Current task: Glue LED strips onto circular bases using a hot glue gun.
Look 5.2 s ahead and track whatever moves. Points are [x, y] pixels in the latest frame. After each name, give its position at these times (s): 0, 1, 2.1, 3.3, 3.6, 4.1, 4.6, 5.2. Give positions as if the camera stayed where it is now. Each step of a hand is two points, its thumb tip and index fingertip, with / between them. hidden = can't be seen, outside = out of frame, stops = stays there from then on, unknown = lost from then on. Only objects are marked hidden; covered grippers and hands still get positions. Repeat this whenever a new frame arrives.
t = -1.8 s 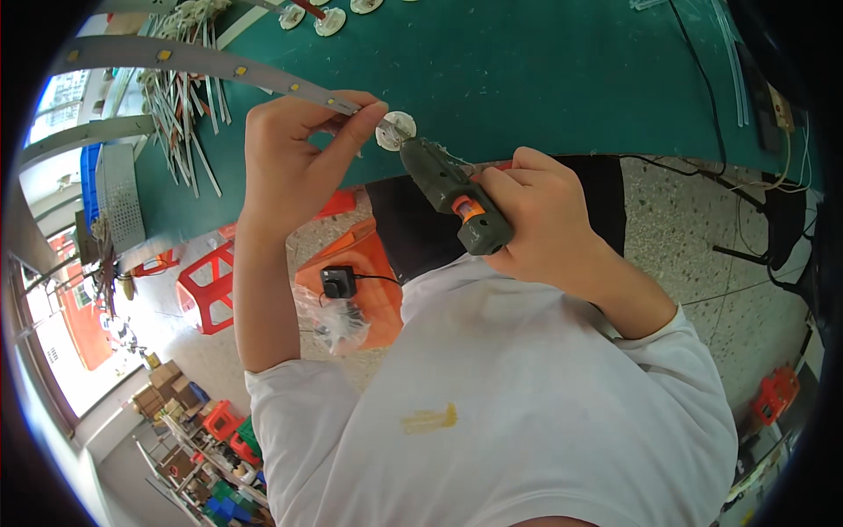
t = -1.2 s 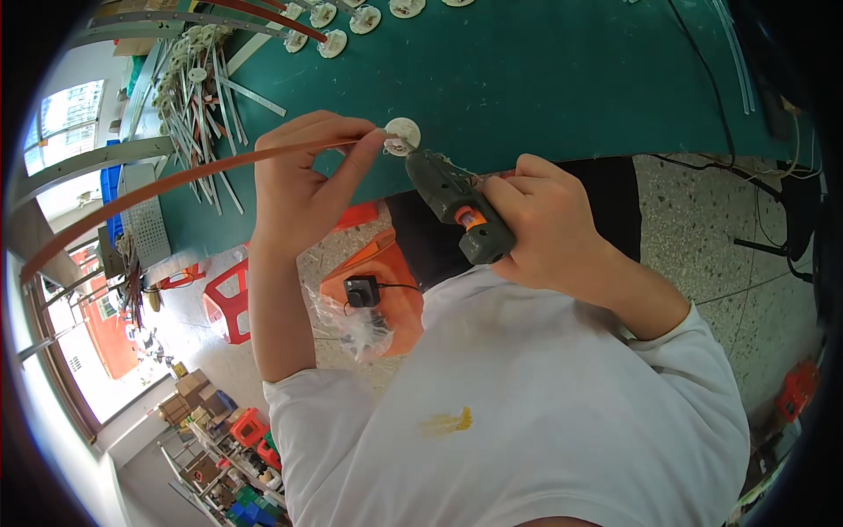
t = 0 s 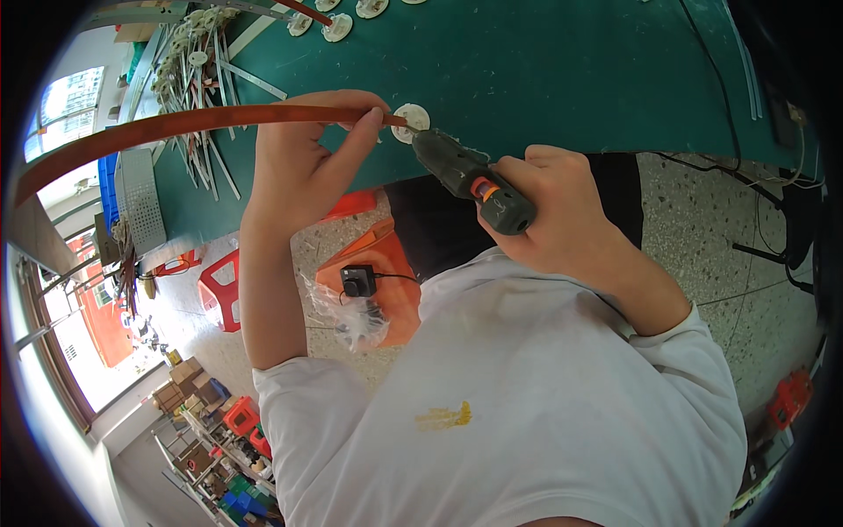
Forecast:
dark green hot glue gun: [470, 179] [470, 181] [597, 46] [615, 42] [616, 46] [614, 49] [605, 47] [605, 42]
LED strip with round white base: [237, 116] [235, 109] [158, 97] [177, 32] stops
LED strip with round white base: hidden hidden hidden hidden hidden hidden [200, 106] [219, 123]
left hand: [371, 116]/[377, 110] [374, 111]/[379, 110] [283, 71]/[282, 74] [250, 72]/[243, 75] [198, 103]/[193, 99] [203, 81]/[195, 76] [212, 90]/[218, 76] [258, 126]/[272, 116]
right hand: [492, 204]/[506, 197] [489, 207]/[505, 197] [578, 92]/[566, 84] [620, 62]/[597, 50] [610, 78]/[598, 58] [600, 72]/[594, 58] [598, 71]/[590, 54] [604, 67]/[594, 62]

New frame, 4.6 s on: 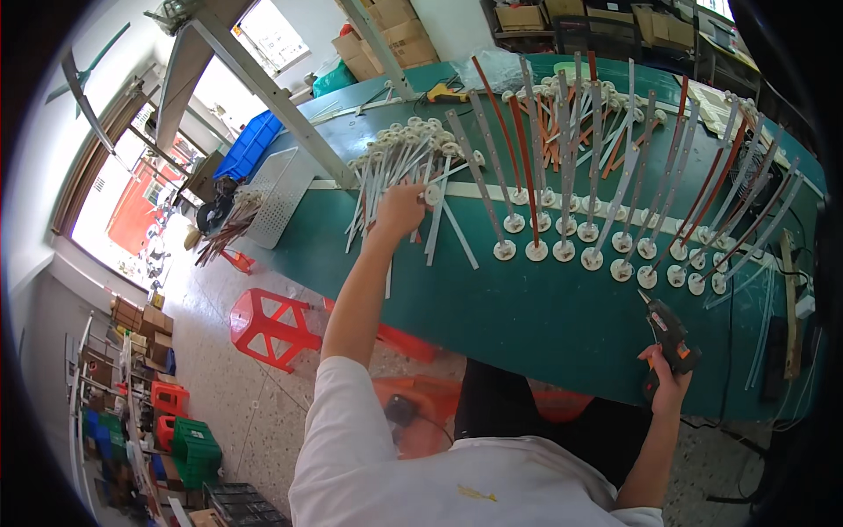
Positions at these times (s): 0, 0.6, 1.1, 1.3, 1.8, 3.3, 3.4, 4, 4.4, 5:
dark green hot glue gun: [669, 337] [670, 335] [668, 337] [666, 337] [659, 343] [504, 351] stops
LED strip with round white base: [402, 200] [423, 239] [428, 246] [412, 248] [427, 259] [398, 271] [397, 273] [395, 270] [390, 274] [393, 266]
left hand: [418, 199]/[428, 192] [450, 268]/[458, 267] [471, 307]/[451, 275] [468, 305]/[466, 290] [473, 304]/[473, 300] [467, 305]/[467, 302] stops
right hand: [657, 352]/[658, 339] [662, 350]/[658, 346] [657, 354]/[654, 350] [656, 355]/[652, 351] [649, 363]/[644, 357] [506, 365]/[520, 367] stops

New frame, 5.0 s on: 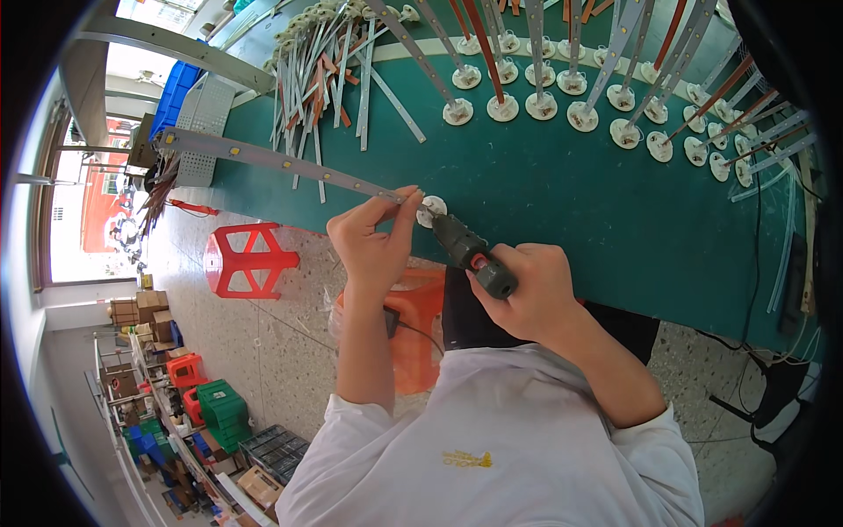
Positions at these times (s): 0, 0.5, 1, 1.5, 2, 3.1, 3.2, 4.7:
LED strip with round white base: [306, 169] [312, 168] [312, 215] [307, 189] [308, 177] [315, 155] stops

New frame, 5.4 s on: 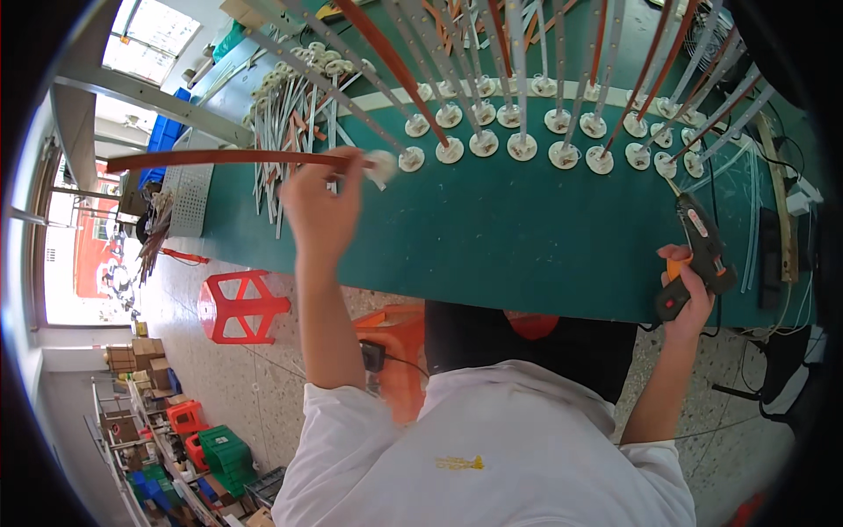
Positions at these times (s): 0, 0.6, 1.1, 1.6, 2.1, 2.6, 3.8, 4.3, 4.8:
dark green hot glue gun: [702, 248] [680, 240] [675, 235] [674, 238] [676, 235] [673, 234] [467, 285] [445, 287] [441, 284]
LED strip with round white base: [257, 157] [337, 42] [334, 44] [329, 39] [329, 39] [329, 39] hidden hidden hidden
LED strip with round white base: hidden hidden hidden hidden [264, 149] [237, 134] [292, 222] [283, 242] [295, 207]
left hand: [355, 160]/[355, 152] [382, 82]/[377, 79] [385, 83]/[377, 79] [313, 101]/[312, 102] [267, 170]/[259, 161] [232, 147]/[236, 132] [317, 220]/[312, 205] [380, 248]/[376, 243] [382, 240]/[377, 237]
right hand: [680, 266]/[680, 247] [662, 265]/[660, 243] [658, 263]/[657, 241] [659, 264]/[657, 245] [660, 257]/[659, 243] [661, 255]/[657, 241] [473, 313]/[486, 309] [453, 310]/[467, 305] [448, 305]/[461, 299]

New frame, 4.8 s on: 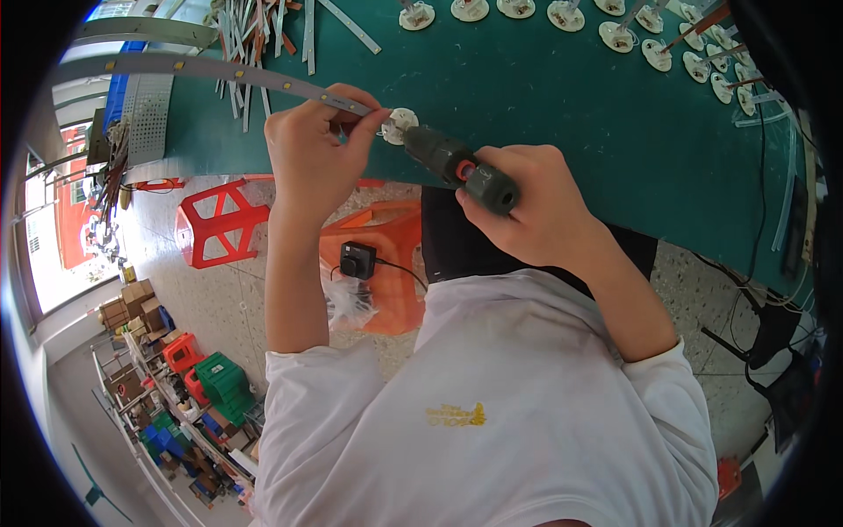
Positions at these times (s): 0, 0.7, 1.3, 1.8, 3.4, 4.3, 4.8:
LED strip with round white base: [257, 76] [256, 76] [256, 75] [253, 78] [226, 104] [255, 51] [252, 64]

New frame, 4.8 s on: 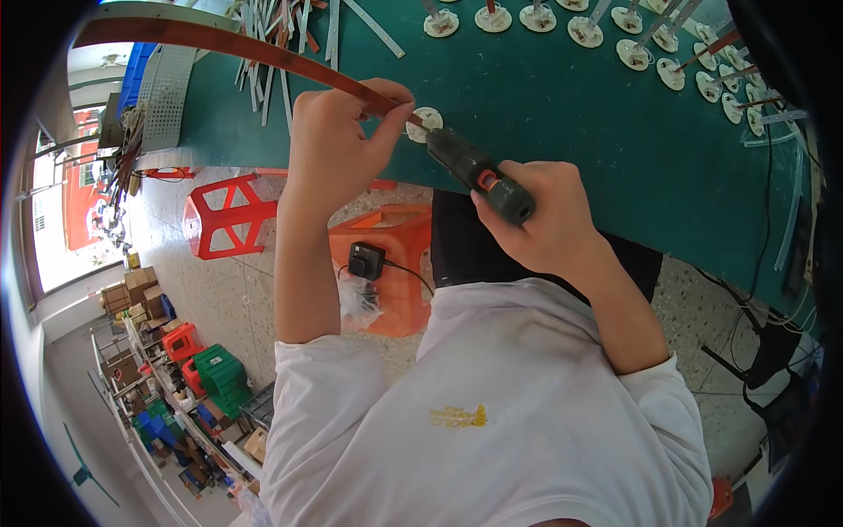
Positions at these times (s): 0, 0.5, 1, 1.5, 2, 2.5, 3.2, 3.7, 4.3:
dark green hot glue gun: [477, 173] [482, 169] [482, 170] [481, 177] [505, 168] [671, 166] [666, 165] [664, 163] [658, 163]
LED strip with round white base: [283, 58] [277, 59] [277, 52] [277, 57] [272, 44] outside outside stops
left hand: [402, 107]/[403, 97] [400, 108]/[403, 97] [402, 104]/[403, 95] [399, 105]/[401, 96] [404, 103]/[407, 96] outside outside [298, 24]/[292, 22] [319, 22]/[333, 6]
right hand: [481, 198]/[506, 202] [483, 193]/[502, 198] [484, 196]/[509, 201] [487, 204]/[508, 204] [517, 204]/[520, 199] [653, 207]/[652, 178] [645, 204]/[645, 181] [646, 201]/[645, 178] [640, 197]/[638, 176]

